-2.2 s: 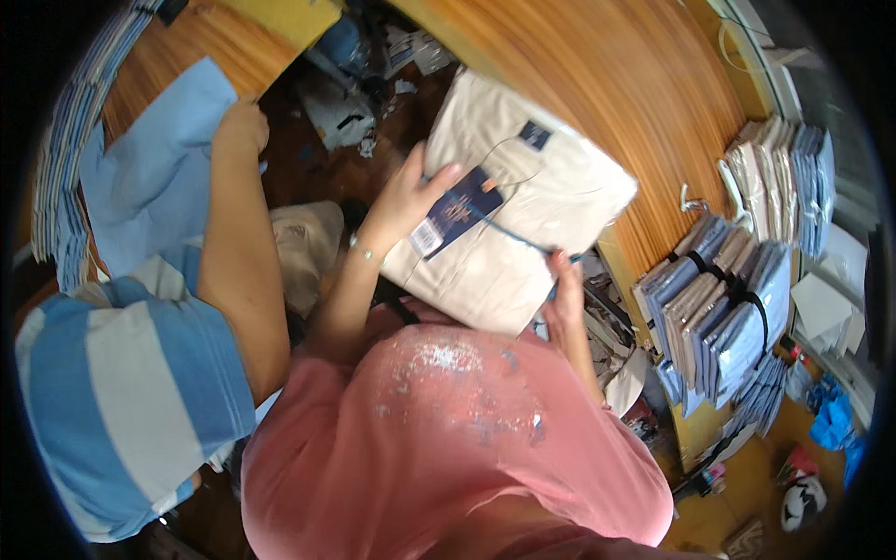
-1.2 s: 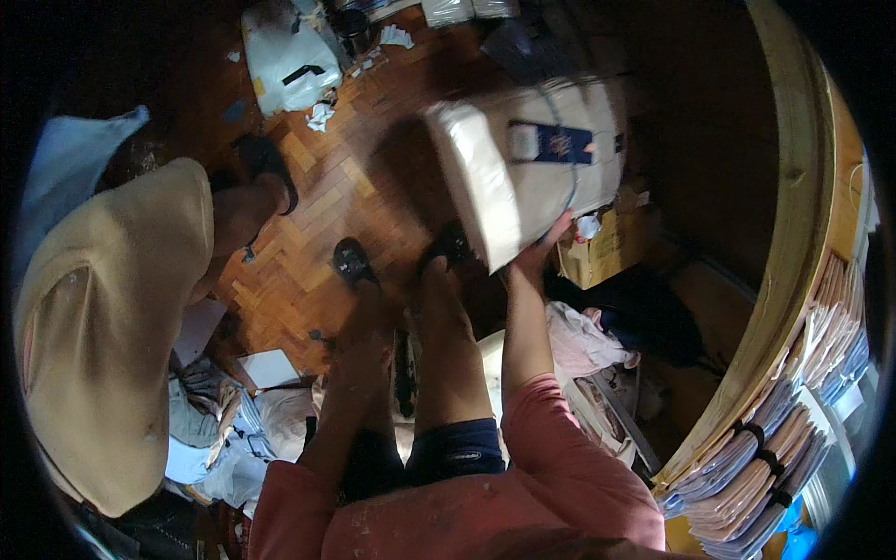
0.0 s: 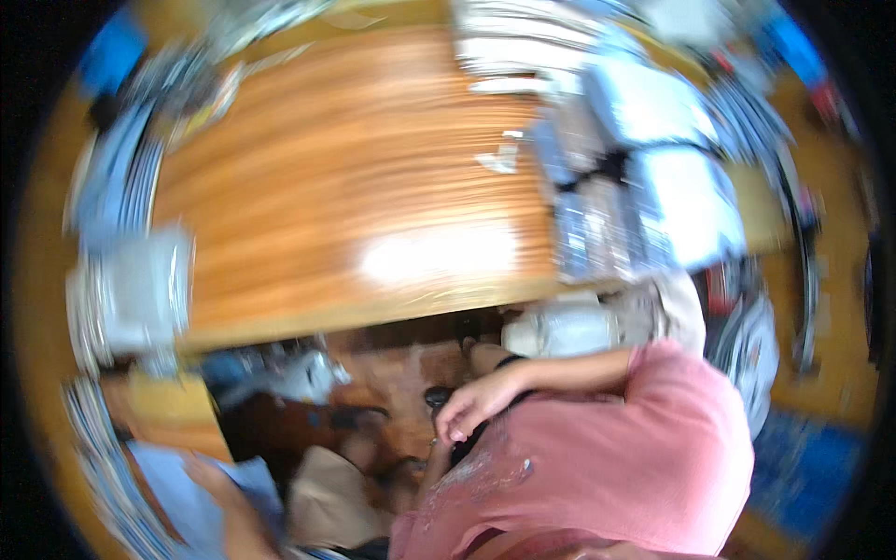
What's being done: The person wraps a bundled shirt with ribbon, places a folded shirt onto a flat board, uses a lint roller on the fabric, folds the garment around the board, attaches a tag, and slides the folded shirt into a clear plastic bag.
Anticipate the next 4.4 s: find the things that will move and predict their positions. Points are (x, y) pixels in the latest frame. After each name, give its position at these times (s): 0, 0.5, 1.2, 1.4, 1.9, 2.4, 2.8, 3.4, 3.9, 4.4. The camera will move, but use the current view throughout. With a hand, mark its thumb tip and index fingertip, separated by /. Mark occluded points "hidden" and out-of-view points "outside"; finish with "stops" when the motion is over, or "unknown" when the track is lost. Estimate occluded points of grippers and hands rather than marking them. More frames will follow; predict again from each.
left hand: (447, 395)/(439, 381) (568, 313)/(578, 288) (557, 321)/(571, 315) (543, 312)/(551, 309) (522, 285)/(525, 282) (526, 289)/(528, 285) (530, 288)/(532, 285) (576, 364)/(600, 360) (538, 333)/(548, 325) (552, 451)/(556, 439)

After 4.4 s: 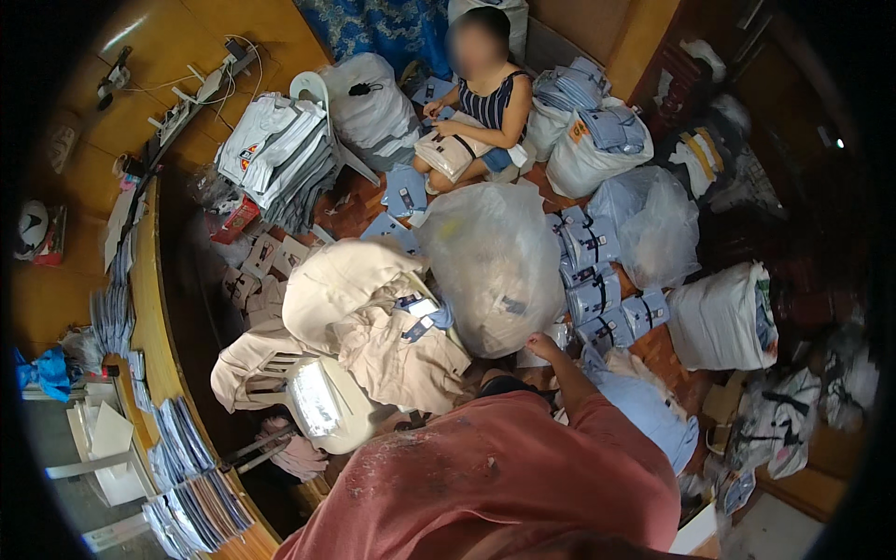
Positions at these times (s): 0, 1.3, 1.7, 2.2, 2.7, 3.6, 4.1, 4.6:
beige buttoned shirt with navy tag: (406, 356) (406, 356) (406, 356) (406, 356) (406, 356) (406, 356) (409, 361) (378, 360)
left hand: (394, 420)/(388, 412) (432, 452)/(429, 451) (393, 460)/(394, 457) (341, 487)/(339, 483) (358, 491)/(365, 483) (338, 412)/(340, 401) (393, 332)/(391, 317) (384, 411)/(387, 405)
right hand: (524, 342)/(527, 342) (462, 241)/(458, 234) (491, 362)/(491, 356) (422, 287)/(435, 255) (413, 422)/(415, 418) (447, 476)/(453, 470) (459, 481)/(463, 476) (455, 407)/(457, 396)

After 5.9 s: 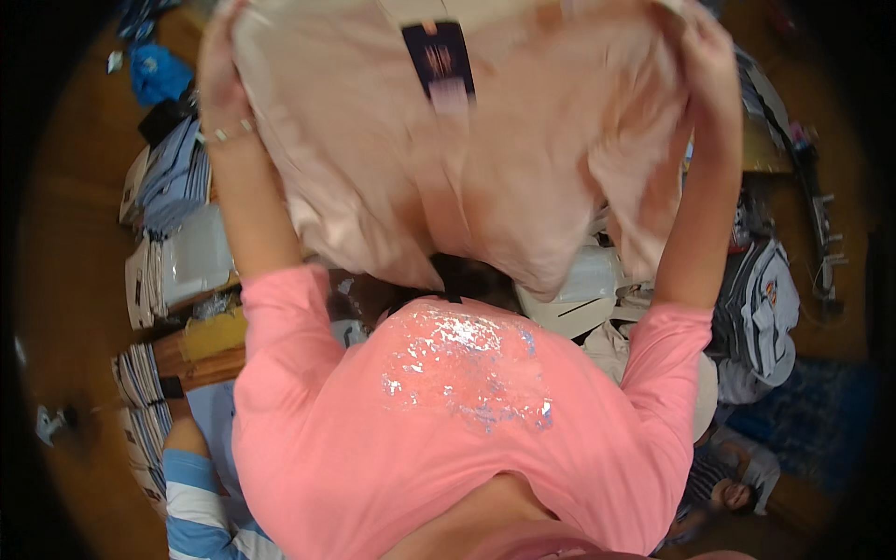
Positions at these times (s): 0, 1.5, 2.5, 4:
beige buttoned shirt with navy tag: (469, 140) (348, 184) (326, 139) (363, 160)
left hand: (231, 4)/outside (333, 119)/(336, 109) (295, 167)/(295, 162) (236, 228)/(229, 215)
right hand: (665, 20)/(661, 5) (339, 130)/(347, 127) (328, 160)/(330, 153) (456, 106)/(463, 90)

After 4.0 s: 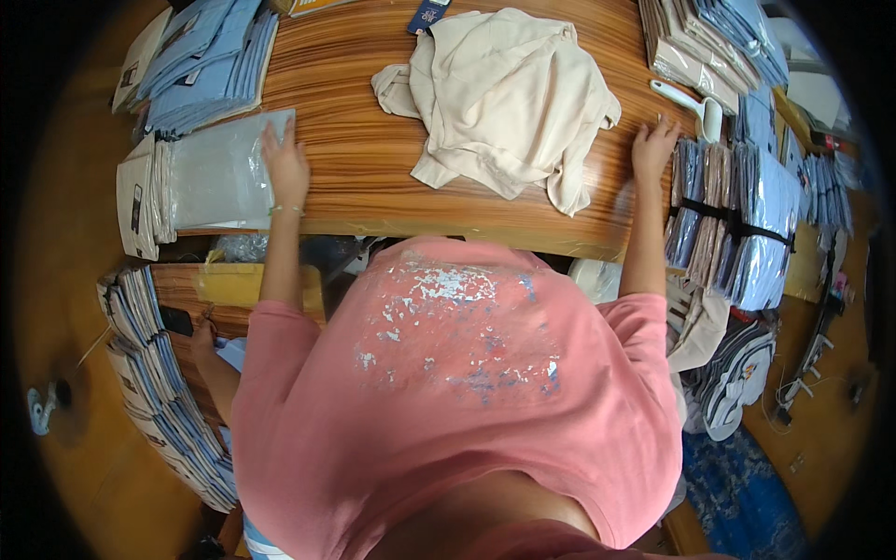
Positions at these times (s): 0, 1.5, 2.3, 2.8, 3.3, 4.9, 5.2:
beige buttoned shirt with navy tag: (504, 105) (592, 132) (501, 134) (507, 142) (504, 137) stops
left hand: (302, 142)/(294, 122) outside (419, 47)/(412, 15) (474, 101)/(470, 98) (508, 50)/(502, 44) (512, 46)/(504, 41) (515, 44)/(506, 36)
right hand: (647, 123)/(664, 113) (832, 236)/(826, 216) (638, 104)/(647, 92) (576, 101)/(574, 95) (538, 57)/(543, 56) (529, 47)/(530, 47) (534, 45)/(540, 41)

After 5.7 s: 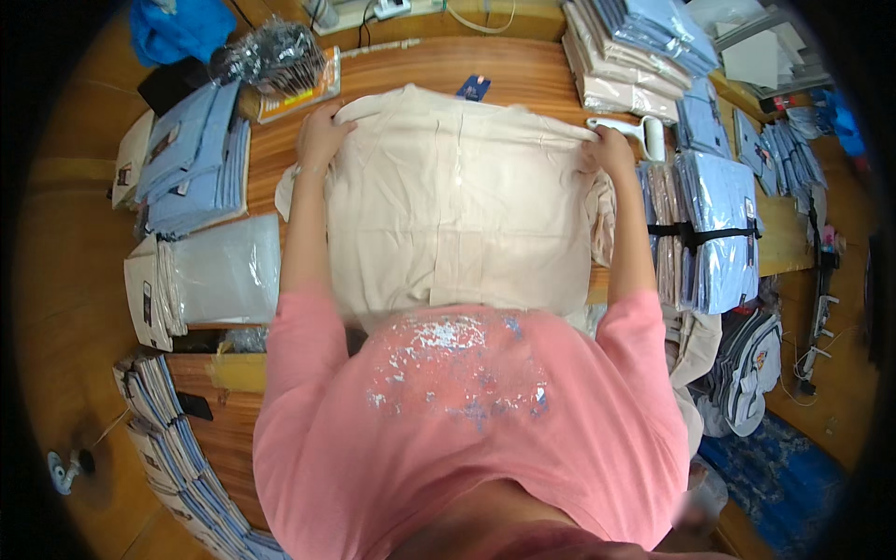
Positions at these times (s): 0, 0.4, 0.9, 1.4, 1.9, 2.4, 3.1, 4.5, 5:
beige buttoned shirt with navy tag: (459, 210) (582, 118) (404, 185) (425, 201) (422, 220) (422, 209) (430, 205) stops
white lint roller: (638, 133) (638, 133) (638, 133) (638, 133) (638, 133) (638, 133) (638, 133) (286, 152) (472, 141)
left hand: (348, 123)/(339, 111) outside (259, 122)/(254, 114) (342, 261)/(320, 241) (295, 243)/(271, 222) (274, 150)/(273, 147) (310, 171)/(301, 152) (291, 143)/(295, 137) (311, 169)/(303, 151)

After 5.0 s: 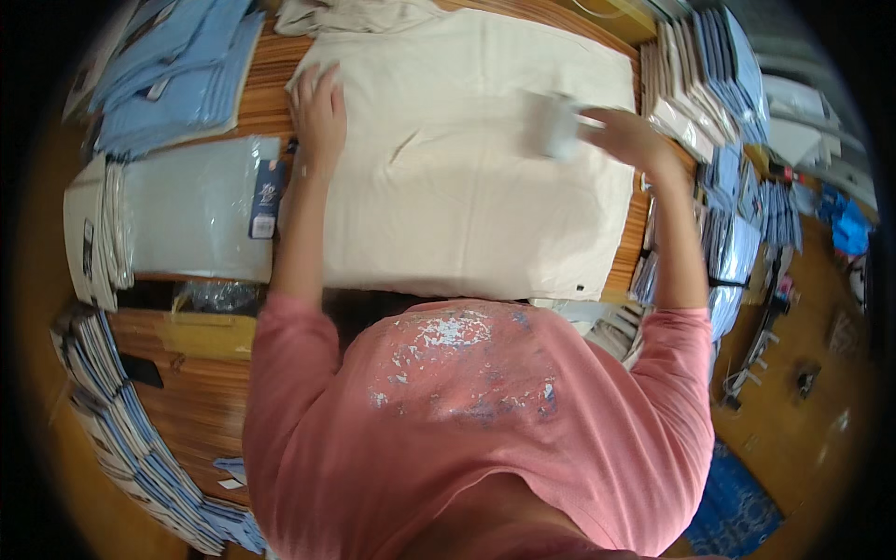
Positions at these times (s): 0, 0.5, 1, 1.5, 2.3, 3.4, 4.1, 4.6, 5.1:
white lint roller: (560, 125) (645, 195) (617, 238) (676, 184) stops
white paper strip: hidden hidden hidden hidden hidden hidden (177, 243) (179, 253) (278, 223)
left hand: (345, 85)/(343, 60) (349, 109)/(342, 79) (368, 153)/(362, 124) (362, 145)/(356, 117) (353, 147)/(345, 120) (201, 222)/(188, 211) (189, 239)/(190, 245) (178, 248)/(182, 259) (235, 256)/(237, 242)
right hand: (584, 139)/(578, 125) (642, 188)/(641, 177) (630, 238)/(623, 227) (627, 160)/(650, 154) (603, 287)/(612, 284) (594, 199)/(617, 175) outside (490, 314)/(465, 300) (335, 254)/(318, 206)

